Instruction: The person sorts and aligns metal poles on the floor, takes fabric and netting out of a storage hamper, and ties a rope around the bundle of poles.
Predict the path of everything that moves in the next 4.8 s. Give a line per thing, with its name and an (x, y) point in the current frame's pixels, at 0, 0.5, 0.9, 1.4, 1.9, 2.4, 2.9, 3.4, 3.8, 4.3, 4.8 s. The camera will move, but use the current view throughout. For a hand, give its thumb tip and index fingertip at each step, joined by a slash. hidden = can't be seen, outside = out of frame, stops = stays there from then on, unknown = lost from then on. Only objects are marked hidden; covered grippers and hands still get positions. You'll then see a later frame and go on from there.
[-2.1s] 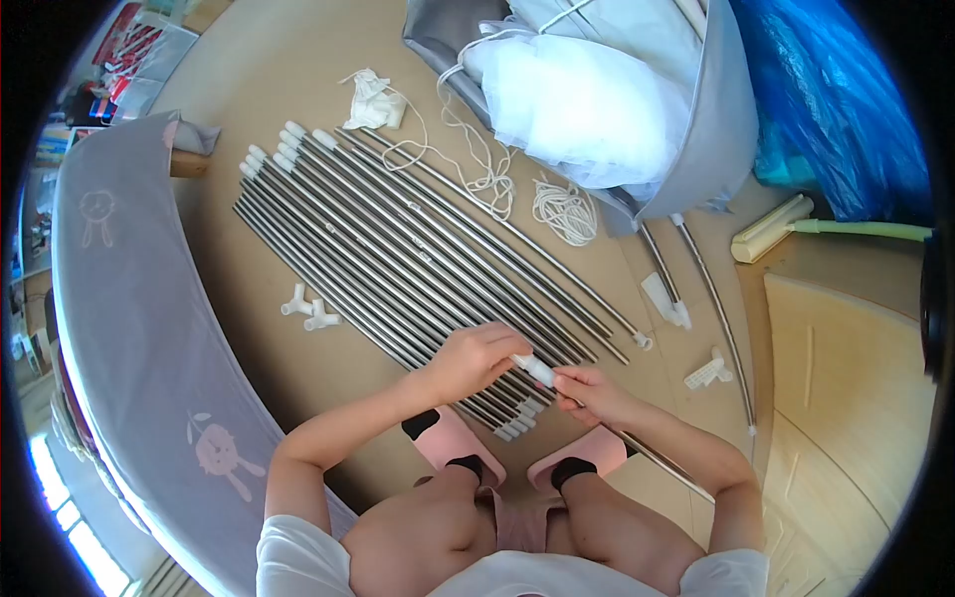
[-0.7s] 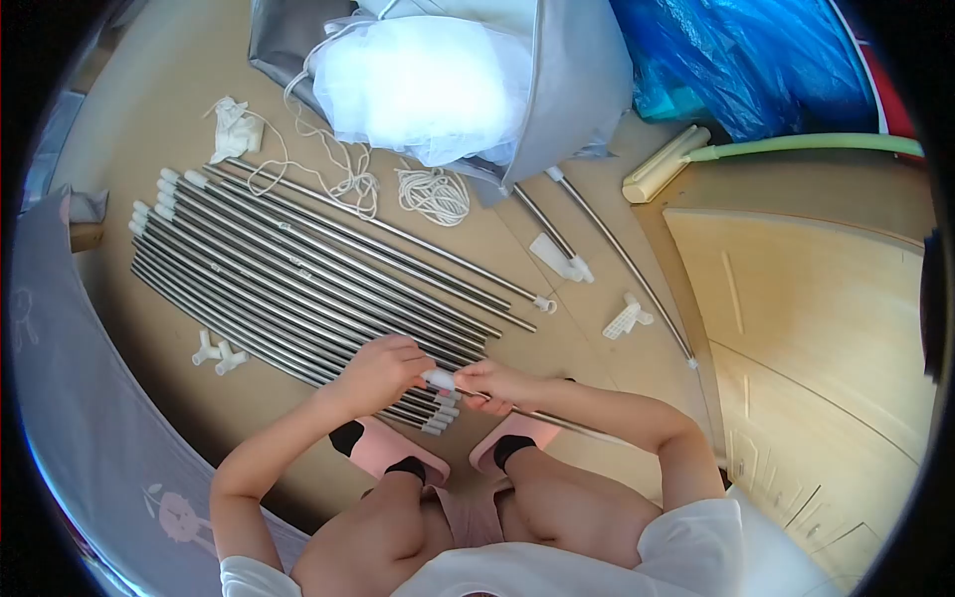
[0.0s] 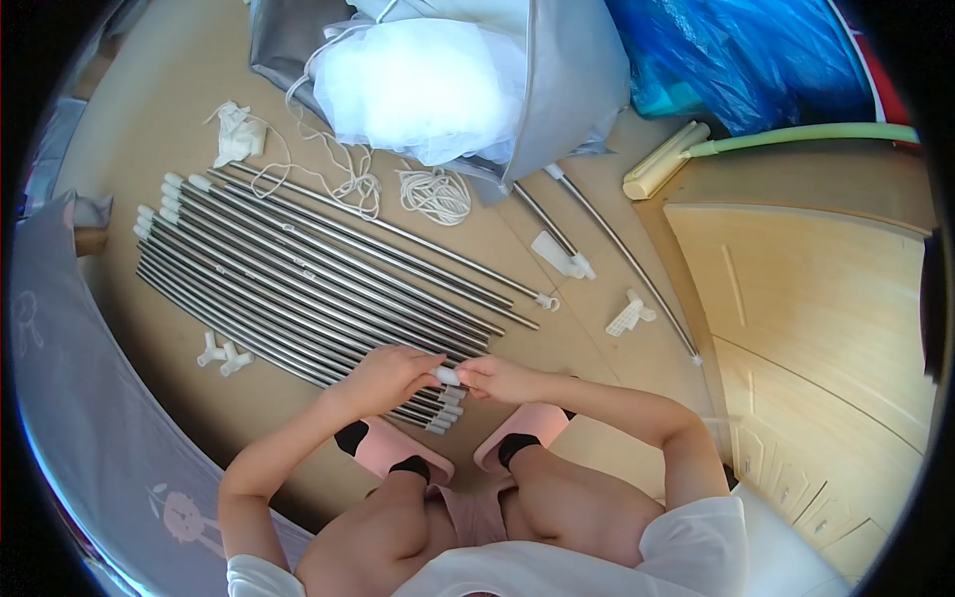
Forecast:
metal pole with white end cap: (533, 403) (526, 381) (348, 259) (345, 239) (351, 236) (349, 238) (358, 242) stops
small bundle of metal poles: (378, 246) (378, 246) (378, 246) (378, 246) (378, 246) (364, 215) (371, 217) (336, 249) (226, 211) (307, 82) (238, 194)
left hand: (433, 383)/(435, 366) (382, 319)/(384, 306) (209, 221)/(202, 195) (312, 250)/(303, 220) (313, 251)/(310, 230) (314, 240)/(307, 208) (309, 232)/(297, 211) (292, 218)/(309, 202) (141, 194)/(142, 159) (268, 40)/(291, 6) (145, 139)/(157, 115)
right hand: (456, 375)/(448, 387) (467, 354)/(450, 363) (449, 321)/(442, 314) (401, 286)/(399, 269) (413, 278)/(396, 264) (417, 278)/(410, 262) (448, 264)/(433, 235) (420, 311)/(409, 301) (399, 280)/(387, 267) (361, 220)/(351, 215) (409, 276)/(425, 264)

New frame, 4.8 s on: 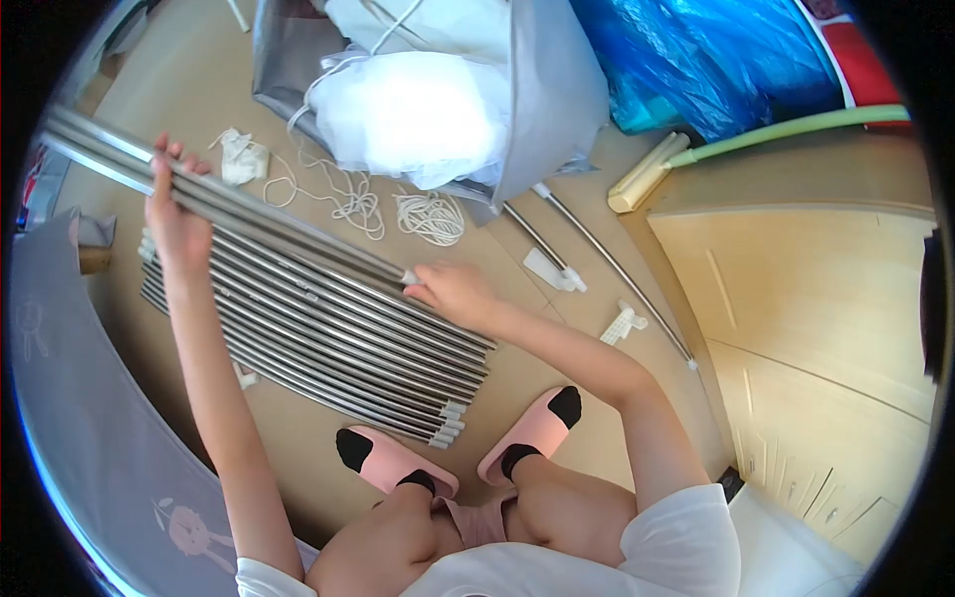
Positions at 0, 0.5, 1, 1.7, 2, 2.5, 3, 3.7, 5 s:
small bundle of metal poles: (246, 216) (252, 274) (302, 273) (287, 291) (311, 284) (333, 283) (344, 307) (359, 285) (364, 282)
plain long metal pole: (536, 237) (536, 237) (529, 232) (601, 276) (613, 345) (672, 355) (397, 269) (378, 267) hidden
metal pole with white fittings on both ends: (622, 272) (622, 272) (622, 272) (622, 272) (622, 272) (622, 272) (622, 272) (622, 272) (595, 318)
left hand: (160, 159)/(170, 137) (158, 204)/(170, 197) (219, 223)/(229, 212) (226, 258)/(235, 249) (251, 245)/(262, 236) (299, 238)/(312, 233) (297, 249)/(313, 235) (329, 249)/(337, 232) (338, 255)/(341, 235)
right hand: (409, 293)/(423, 282) (406, 369)/(421, 380) (546, 261)/(553, 248) (668, 375)/(680, 388) (703, 526)/(711, 521) (680, 584)/(688, 585) (532, 379)/(540, 376) (512, 335)/(505, 323) (633, 344)/(631, 331)

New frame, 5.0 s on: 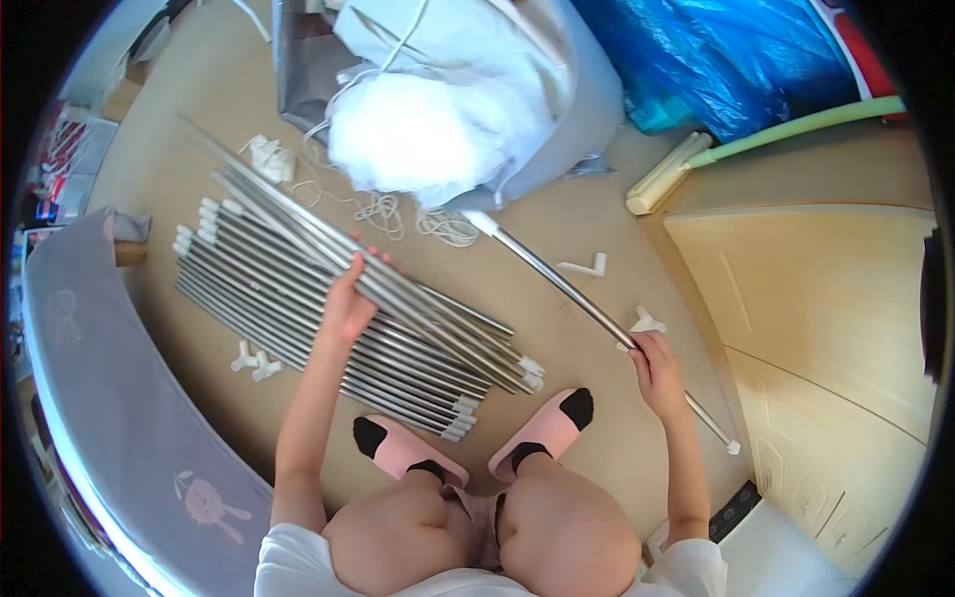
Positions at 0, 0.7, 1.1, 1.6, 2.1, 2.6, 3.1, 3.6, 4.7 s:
small bundle of metal poles: (380, 281) (369, 277) (359, 280) (358, 284) (358, 282) (355, 283) (342, 278) (333, 282) (397, 255)
metal pole with white fittings on both ends: (604, 321) (429, 273) (405, 270) hidden hidden hidden hidden hidden hidden
left hand: (356, 255)/(360, 236) (362, 252)/(365, 220) (340, 252)/(345, 227) (291, 239)/(298, 241) (274, 245)/(280, 240) (287, 252)/(285, 237) (293, 258)/(290, 224) (294, 261)/(283, 235) (387, 239)/(395, 234)
right hand: (639, 349)/(638, 336) (498, 334)/(479, 306) (403, 295)/(385, 268) (528, 295)/(524, 273) (570, 317)/(561, 314) (537, 314)/(519, 308) (534, 301)/(517, 314) (529, 320)/(520, 310) (574, 333)/(569, 319)

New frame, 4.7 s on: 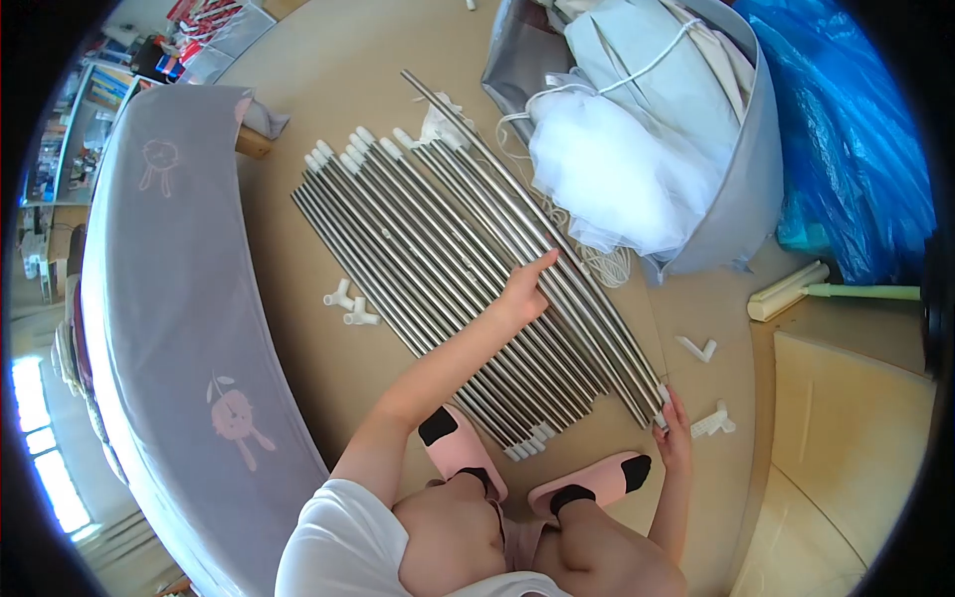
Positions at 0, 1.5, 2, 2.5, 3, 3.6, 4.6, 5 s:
small bundle of metal poles: (549, 269) (567, 284) (568, 291) (552, 264) (570, 281) (561, 275) (550, 312) (538, 282)
left hand: (553, 252)/(557, 249) (517, 244)/(532, 225) (522, 246)/(538, 239) (530, 246)/(552, 239) (540, 250)/(554, 247) (543, 258)/(544, 256) (511, 266)/(518, 260) (513, 252)/(521, 242)
right hand: (669, 404)/(666, 389) (693, 391)/(674, 383) (680, 401)/(676, 384) (676, 402)/(676, 387) (677, 396)/(680, 382) (673, 399)/(677, 386) (689, 384)/(681, 377) (687, 399)/(680, 390)

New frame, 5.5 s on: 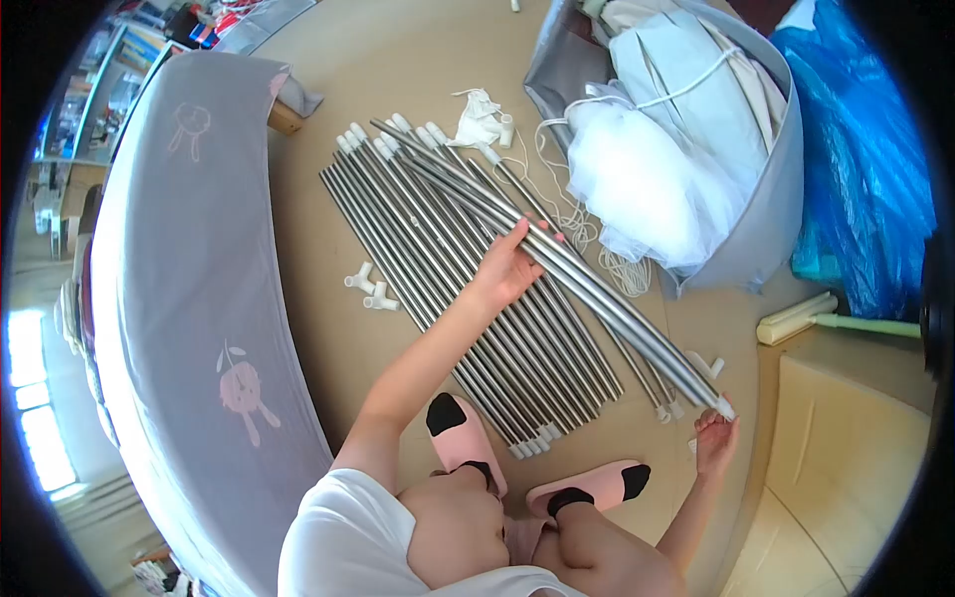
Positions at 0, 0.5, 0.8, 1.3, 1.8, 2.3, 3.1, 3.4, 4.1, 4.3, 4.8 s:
small bundle of metal poles: (552, 261) (648, 222) (807, 292) (893, 359) (902, 341) (904, 320) (544, 244) (532, 239) (563, 256) stops
left hand: (520, 219)/(535, 219) (587, 178)/(608, 176) (705, 256)/(758, 284) (665, 431)/(679, 437) (702, 350)/(717, 316) (737, 379)/(742, 368) (541, 329)/(548, 307) (505, 279)/(489, 243) (514, 276)/(512, 245) (530, 278)/(537, 250) (543, 288)/(548, 259)
right hand: (724, 418)/(713, 402) (675, 403)/(762, 271) (897, 319)/(887, 262) (901, 361)/(906, 308) (867, 352)/(863, 286) (891, 349)/(880, 275) (562, 283)/(557, 286) (555, 284)/(553, 285) (575, 282)/(575, 284) stops

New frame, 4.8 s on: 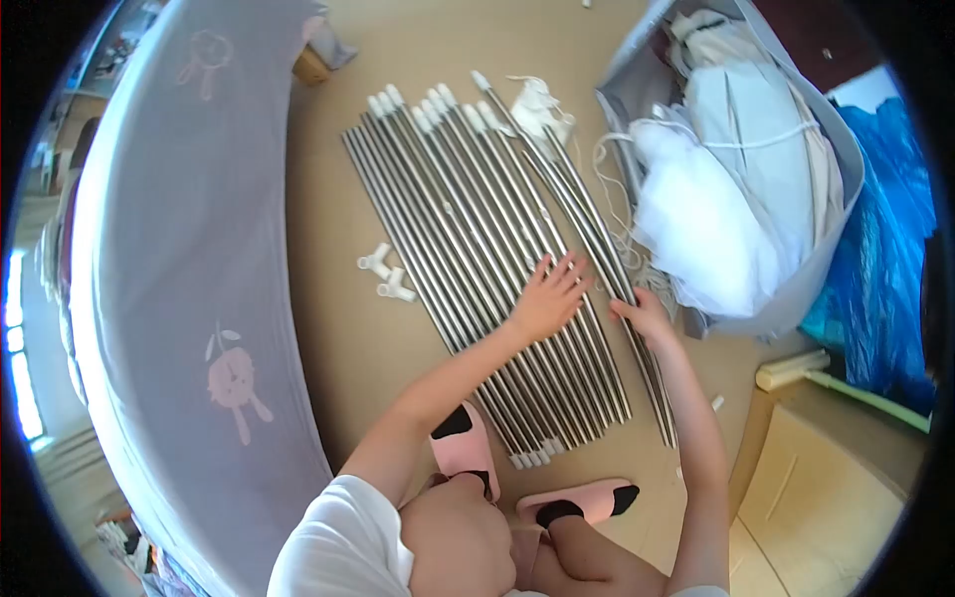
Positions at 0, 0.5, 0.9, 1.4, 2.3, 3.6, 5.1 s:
small bundle of metal poles: (607, 272) (555, 267) (539, 275) (544, 269) (605, 271) (585, 239) (585, 239)
left hand: (577, 305)/(589, 277) (500, 268)/(489, 239) (497, 266)/(491, 238) (493, 268)/(490, 237) (547, 272)/(555, 241) (564, 274)/(575, 249) (577, 253)/(583, 220)
right hand: (611, 303)/(613, 302) (566, 309)/(567, 307) (533, 299)/(536, 300) (529, 295)/(529, 291) (594, 284)/(599, 274) (607, 241)/(599, 225) (551, 115)/(557, 111)

